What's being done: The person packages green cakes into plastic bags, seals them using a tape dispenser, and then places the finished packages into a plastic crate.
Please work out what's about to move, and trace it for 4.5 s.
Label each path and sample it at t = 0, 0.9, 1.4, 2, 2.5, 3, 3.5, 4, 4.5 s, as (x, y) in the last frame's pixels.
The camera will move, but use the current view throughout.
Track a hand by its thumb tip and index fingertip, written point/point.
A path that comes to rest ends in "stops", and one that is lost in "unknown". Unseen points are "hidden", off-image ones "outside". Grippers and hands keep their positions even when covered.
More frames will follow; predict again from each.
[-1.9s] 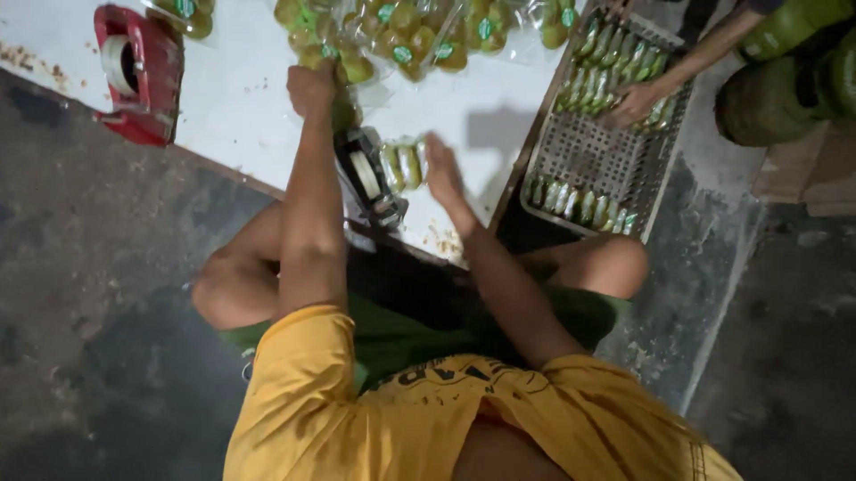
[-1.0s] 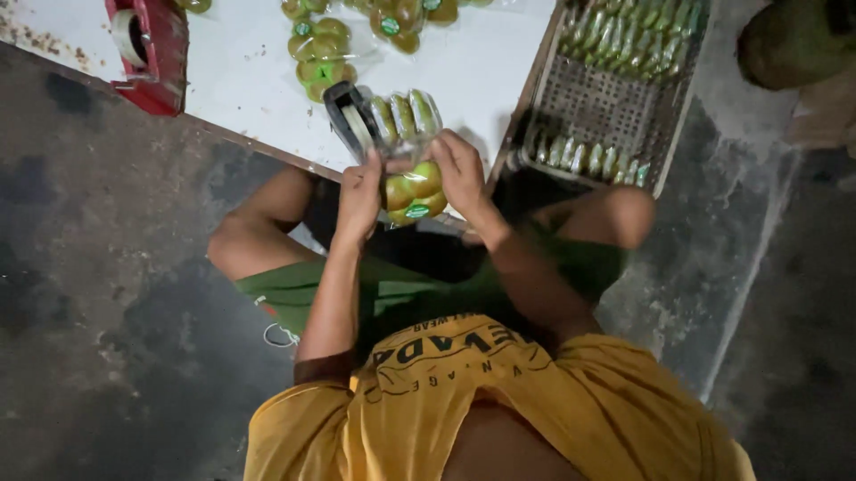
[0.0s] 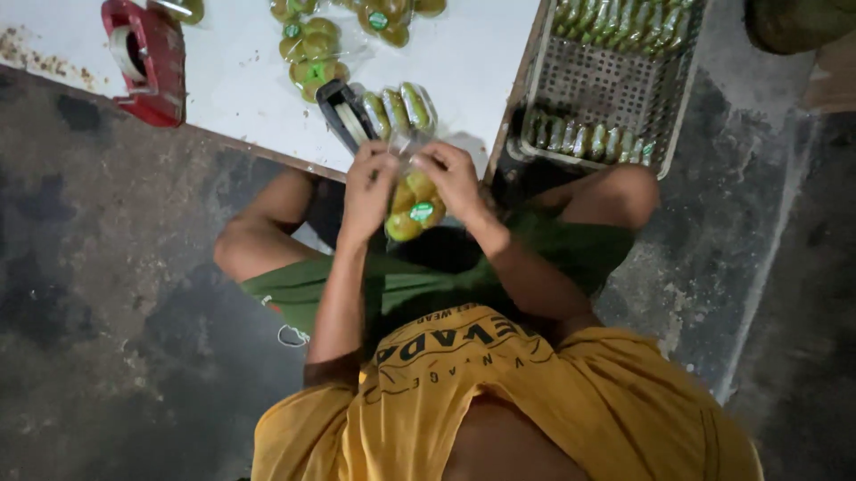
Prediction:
bagged green cake: (413, 203) (409, 176) (359, 184) (358, 173) (387, 130) (438, 91) stops
bagged green cake: (310, 40) (310, 40) (310, 40) (310, 40) (310, 40) (326, 30) (406, 171) (399, 201) (424, 200)
left hand: (395, 153)/(397, 155) (394, 159)/(381, 147) (337, 180)/(325, 164) (330, 178)/(314, 164) (364, 137)/(353, 125) (310, 31)/(291, 37) (372, 148)/(395, 136) (406, 193)/(410, 183) (384, 157)/(413, 158)
right hand: (417, 157)/(419, 156) (411, 161)/(413, 155) (378, 144)/(385, 144) (375, 173)/(379, 168) (395, 136)/(400, 105) (424, 77)/(440, 58) (406, 106)/(407, 105) (442, 151)/(445, 143) (439, 152)/(434, 156)

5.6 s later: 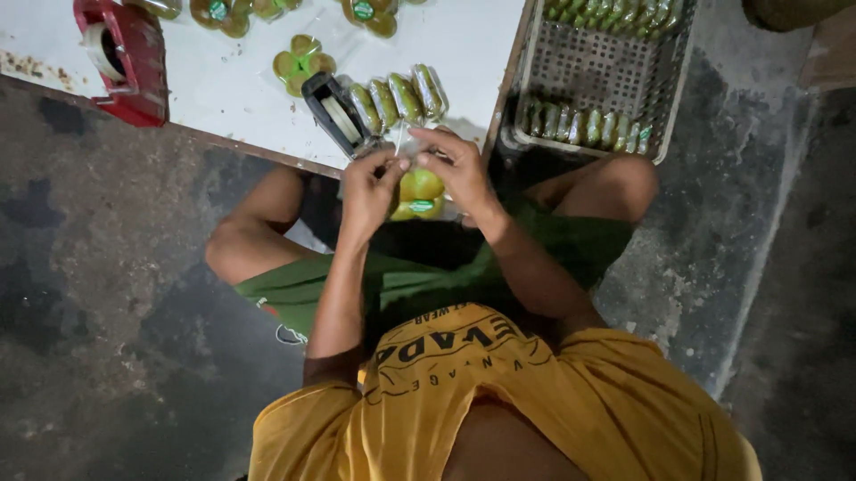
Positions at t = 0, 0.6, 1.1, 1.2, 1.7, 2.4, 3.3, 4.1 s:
bagged green cake: (365, 107) (365, 107) (365, 107) (365, 107) (365, 107) (365, 107) (475, 51) (536, 71)
bagged green cake: (385, 102) (385, 102) (385, 102) (385, 102) (385, 102) (385, 102) (488, 54) (550, 74)
bagged green cake: (407, 98) (407, 98) (407, 98) (407, 98) (407, 98) (407, 98) (501, 57) (563, 77)
bagged green cake: (429, 92) (429, 92) (429, 92) (429, 92) (429, 92) (429, 92) (519, 51) hidden
bagged green cake: (417, 191) (408, 169) (391, 175) (366, 177) (327, 171) (402, 115) (551, 31) hidden
left hand: (405, 162)/(399, 150) (398, 154)/(385, 137) (368, 173)/(360, 164) (344, 180)/(333, 168) (304, 178)/(287, 170) (398, 145)/(383, 132) (503, 76)/(504, 14) outside
right hand: (419, 157)/(417, 142) (414, 158)/(414, 147) (407, 138)/(413, 143) (390, 131)/(393, 133) (380, 169)/(388, 171) (415, 128)/(427, 100) (521, 79)/(524, 12) (567, 59)/(577, 31)

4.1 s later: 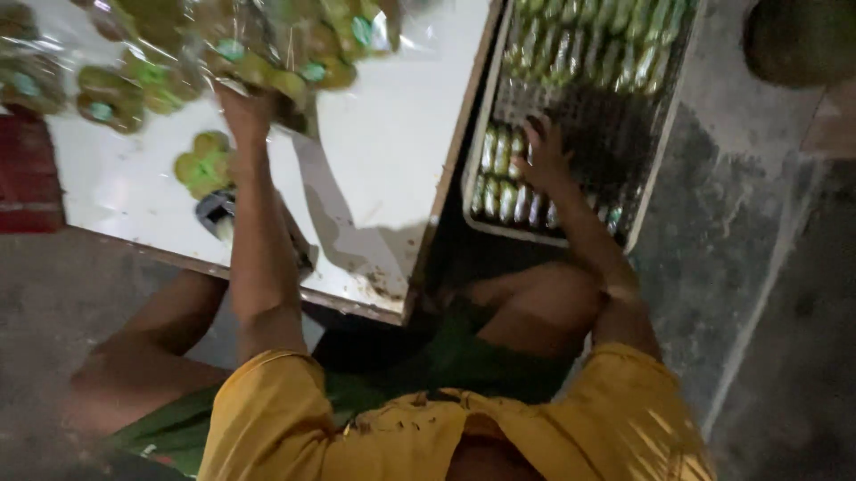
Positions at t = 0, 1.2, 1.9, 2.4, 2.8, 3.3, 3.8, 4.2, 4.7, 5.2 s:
bagged green cake: (274, 91) (236, 393) (253, 399) (259, 377) (259, 348) (190, 359) (137, 394) (170, 376) (217, 294) (262, 211)
left hand: (285, 95)/(258, 79) (190, 356)/(233, 344) (228, 354)/(234, 340) (238, 366)/(214, 344) (246, 335)/(231, 325) (164, 358)/(152, 353) (110, 399)/(90, 394) (143, 389)/(122, 380) (183, 301)/(175, 279) (185, 173)/(158, 166)
right hand: (509, 158)/(521, 127) (274, 332)/(274, 327) (277, 333)/(283, 326) (290, 323)/(284, 315) (272, 328)/(273, 323) (263, 270)/(269, 268) (224, 332)/(232, 325) (175, 370)/(166, 352) (238, 316)/(224, 292) (238, 228)/(250, 185)

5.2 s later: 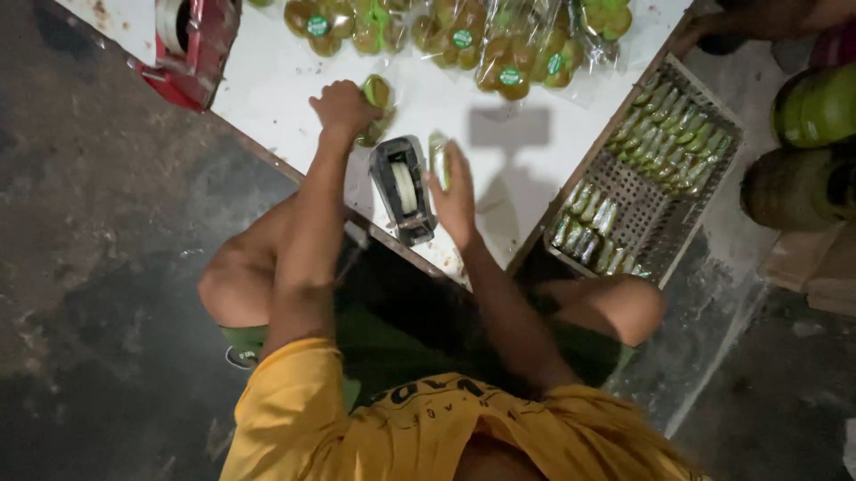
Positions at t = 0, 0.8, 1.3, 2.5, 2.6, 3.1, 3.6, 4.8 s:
bagged green cake: (373, 107) (429, 254) (437, 285) (458, 269) (451, 265) (429, 256) (375, 240) (413, 260)
left hand: (383, 103)/(356, 86) (436, 251)/(435, 241) (437, 282)/(454, 272) (466, 275)/(458, 251) (458, 268)/(451, 246) (423, 250)/(422, 246) (352, 244)/(346, 233) (388, 266)/(385, 256)
right hand: (430, 168)/(453, 136) (473, 218)/(468, 229) (465, 261)/(454, 264) (474, 259)/(474, 257) (473, 261)/(476, 257) (447, 242)/(455, 245) (412, 232)/(418, 238) (418, 277)/(420, 271)

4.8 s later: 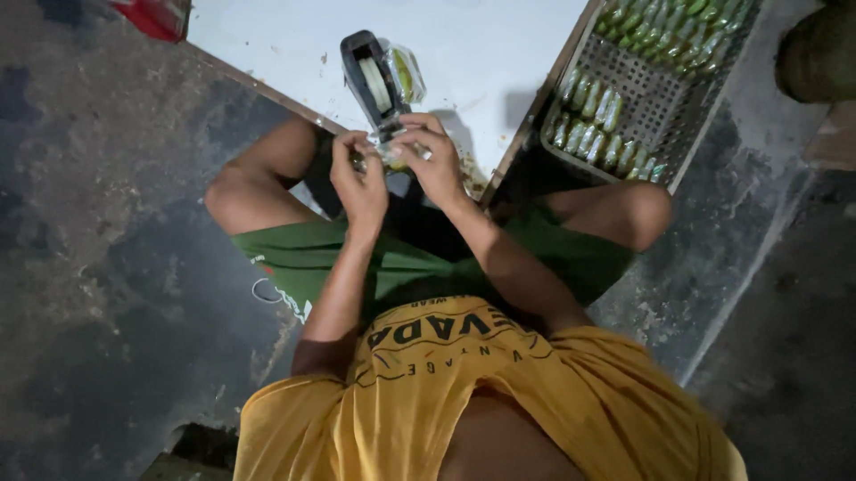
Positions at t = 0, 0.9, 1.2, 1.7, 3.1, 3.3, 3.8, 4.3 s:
bagged green cake: (393, 154) (438, 36) (427, 68) stops
bagged green cake: hidden hidden outside (419, 52) (431, 185) (437, 172) (428, 160) (404, 157)
left hand: (361, 149)/(356, 137) (344, 71)/(347, 64) (336, 73)/(329, 64) (366, 54)/(352, 34) (420, 140)/(420, 136) (429, 147)/(426, 135) (419, 139)/(408, 120) (371, 146)/(366, 141)
right hand: (394, 159)/(393, 151) (428, 50)/(443, 28) outside (452, 49)/(463, 14) (441, 143)/(446, 137) (445, 139)/(450, 131) (441, 141)/(440, 133) (424, 126)/(428, 131)

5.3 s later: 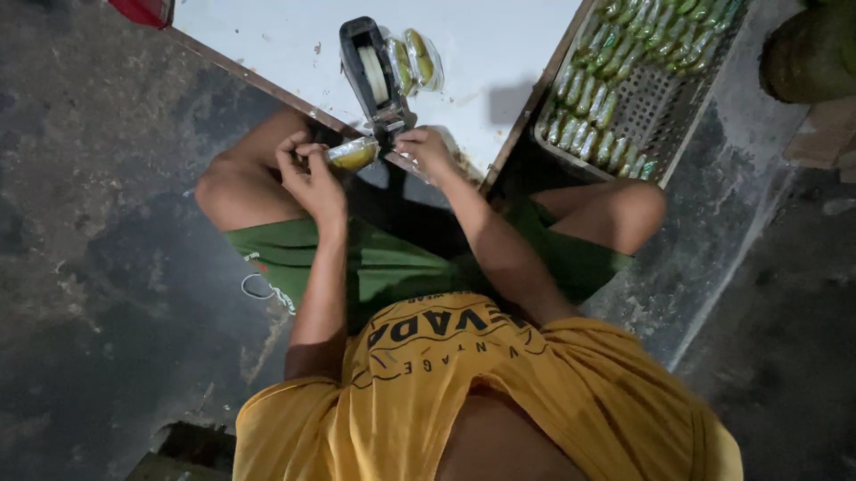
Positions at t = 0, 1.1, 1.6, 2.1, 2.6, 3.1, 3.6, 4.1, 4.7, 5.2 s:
bagged green cake: (349, 154) (390, 161) (401, 163) (410, 169) (381, 169) (389, 160) (369, 157) (341, 156) stops
left hand: (313, 146)/(303, 135) (354, 145)/(348, 134) (376, 150)/(371, 139) (383, 152)/(380, 140) (353, 152)/(349, 145) (353, 140)/(351, 134) (332, 144)/(330, 135) (300, 144)/(294, 136) stops
right hand: (401, 143)/(400, 139) (399, 183)/(393, 141) (401, 145)/(402, 136) (405, 156)/(406, 154) (412, 97)/(411, 98) (402, 138)/(397, 131) (409, 131)/(405, 123) (403, 183)/(404, 167) (404, 186)/(401, 181) (405, 193)/(398, 179)

